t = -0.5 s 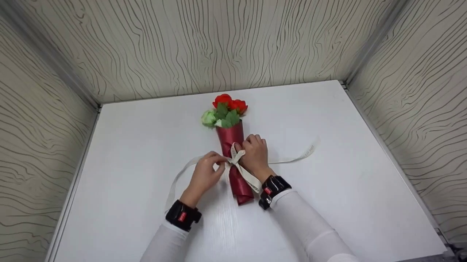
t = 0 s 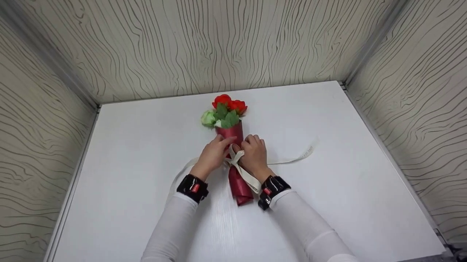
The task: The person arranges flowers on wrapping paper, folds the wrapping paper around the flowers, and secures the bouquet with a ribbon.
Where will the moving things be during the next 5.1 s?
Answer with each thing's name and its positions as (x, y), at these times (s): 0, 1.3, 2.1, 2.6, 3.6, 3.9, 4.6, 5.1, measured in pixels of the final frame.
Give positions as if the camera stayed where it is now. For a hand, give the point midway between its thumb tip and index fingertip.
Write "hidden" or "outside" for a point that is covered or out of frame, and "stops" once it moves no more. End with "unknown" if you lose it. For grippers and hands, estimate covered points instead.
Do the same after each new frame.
left hand: (238, 150) (231, 157) (220, 156) (210, 157) (202, 161) (202, 162) (194, 164) (195, 164)
right hand: (245, 154) (266, 162) (271, 154) (274, 148) (275, 149) (281, 145) (284, 151) (279, 138)

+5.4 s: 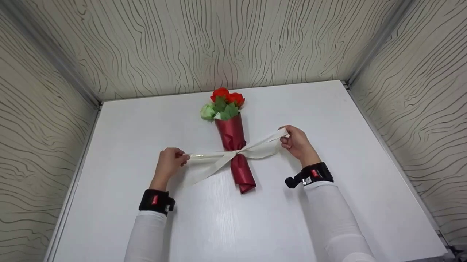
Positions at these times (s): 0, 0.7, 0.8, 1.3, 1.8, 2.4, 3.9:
flower bouquet in red wrapping paper: (231, 133) (231, 133) (231, 133) (231, 136) (231, 141) (230, 144) (230, 144)
cream ribbon: (236, 153) (235, 153) (235, 153) (235, 157) (234, 163) (232, 167) (231, 166)
left hand: (194, 163) (193, 163) (192, 163) (190, 169) (188, 175) (184, 172) (197, 141)
right hand: (288, 136) (290, 144) (289, 145) (293, 159) (295, 167) (294, 167) (277, 130)

